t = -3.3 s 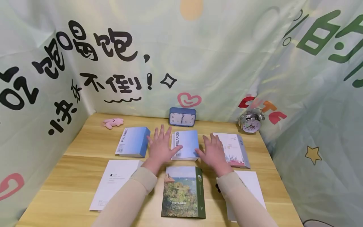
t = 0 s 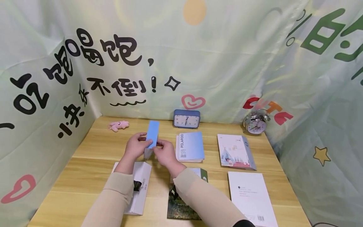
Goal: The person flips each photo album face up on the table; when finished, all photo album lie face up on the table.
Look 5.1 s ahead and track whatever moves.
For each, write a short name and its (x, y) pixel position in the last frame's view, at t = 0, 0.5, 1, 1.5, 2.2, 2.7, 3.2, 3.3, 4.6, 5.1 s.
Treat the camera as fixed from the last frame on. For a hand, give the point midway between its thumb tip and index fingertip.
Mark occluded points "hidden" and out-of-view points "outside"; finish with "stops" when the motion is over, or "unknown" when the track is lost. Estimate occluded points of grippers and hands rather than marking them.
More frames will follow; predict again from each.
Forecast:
blue Polaroid photo album: (151, 137) (149, 137) (146, 138) (147, 140) (144, 143) stops
left hand: (151, 136) (151, 135) (146, 135) (142, 136) (136, 144) (134, 146) (150, 136) (158, 137) (182, 150) (189, 148)
right hand: (156, 144) (153, 146) (152, 150) (156, 149) (154, 150) (155, 151) (177, 146) (187, 143) (203, 152) (206, 149)

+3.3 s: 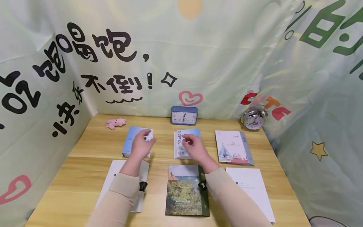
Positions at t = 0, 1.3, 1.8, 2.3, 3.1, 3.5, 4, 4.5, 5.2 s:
left hand: (155, 135) (180, 147) (187, 146) (192, 146) (193, 139) (192, 138) stops
right hand: (185, 140) (201, 149) (204, 145) (204, 144) (200, 142) (199, 142) (200, 144) (198, 144) (198, 147)

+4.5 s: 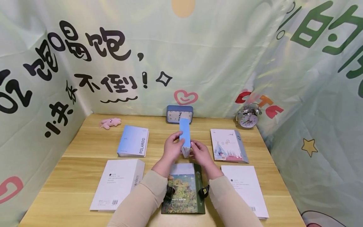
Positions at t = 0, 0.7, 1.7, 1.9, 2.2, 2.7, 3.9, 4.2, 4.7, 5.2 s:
white and pink illustrated photo album: (229, 146) (229, 146) (229, 146) (229, 146) (229, 146) (229, 146) (228, 144) (230, 144) (231, 141) (231, 139)
left hand: (186, 136) (185, 137) (177, 145) (177, 147) (177, 146) (177, 145) (224, 153) (230, 157) (227, 155) unknown
right hand: (194, 142) (193, 146) (192, 148) (192, 148) (193, 147) (199, 147) (246, 153) (247, 152) (250, 145) (246, 143)

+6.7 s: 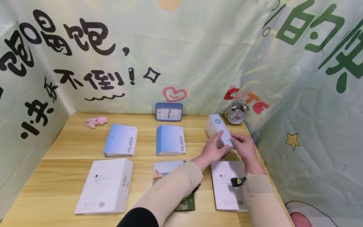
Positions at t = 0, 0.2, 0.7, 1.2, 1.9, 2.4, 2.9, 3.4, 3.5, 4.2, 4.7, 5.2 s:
white and pink illustrated photo album: (220, 132) (220, 133) (223, 133) (220, 134) (218, 136) (217, 139) stops
left hand: (229, 138) (228, 137) (229, 137) (224, 137) (219, 137) (214, 143) (218, 147) (215, 146) (211, 143) (123, 143) (101, 179) (102, 185)
right hand: (234, 136) (234, 137) (235, 138) (233, 142) (231, 144) (231, 146) (231, 146) (231, 146) (230, 145) (179, 152) (134, 181) (123, 187)

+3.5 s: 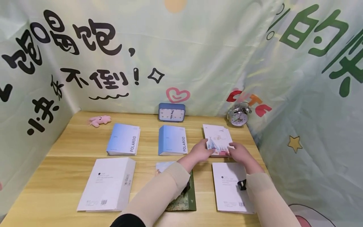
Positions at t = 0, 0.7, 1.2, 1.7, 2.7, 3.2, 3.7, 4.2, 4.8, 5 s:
white photo album with lettering: (107, 184) (107, 184) (107, 184) (109, 185) (114, 183) (116, 183) stops
left hand: (214, 144) (127, 141) (104, 177) (105, 183) (110, 180) (111, 179) (113, 180) (114, 178) (119, 175) (119, 175)
right hand: (232, 147) (182, 152) (137, 180) (126, 185) (128, 186) (127, 185) (123, 186) (126, 181) stops

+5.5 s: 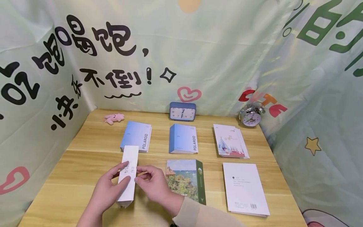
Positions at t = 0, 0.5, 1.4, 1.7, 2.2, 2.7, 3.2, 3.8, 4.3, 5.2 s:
white photo album with lettering: (128, 176) (125, 175) (122, 177) (121, 178) (122, 180) (121, 180) stops
left hand: (131, 170) (126, 170) (115, 170) (112, 172) (112, 177) (111, 176) (132, 164) (173, 182) (181, 182) (184, 186)
right hand: (137, 175) (134, 176) (135, 188) (136, 188) (137, 188) (139, 187) (177, 169) (202, 179) (201, 178) (205, 174)

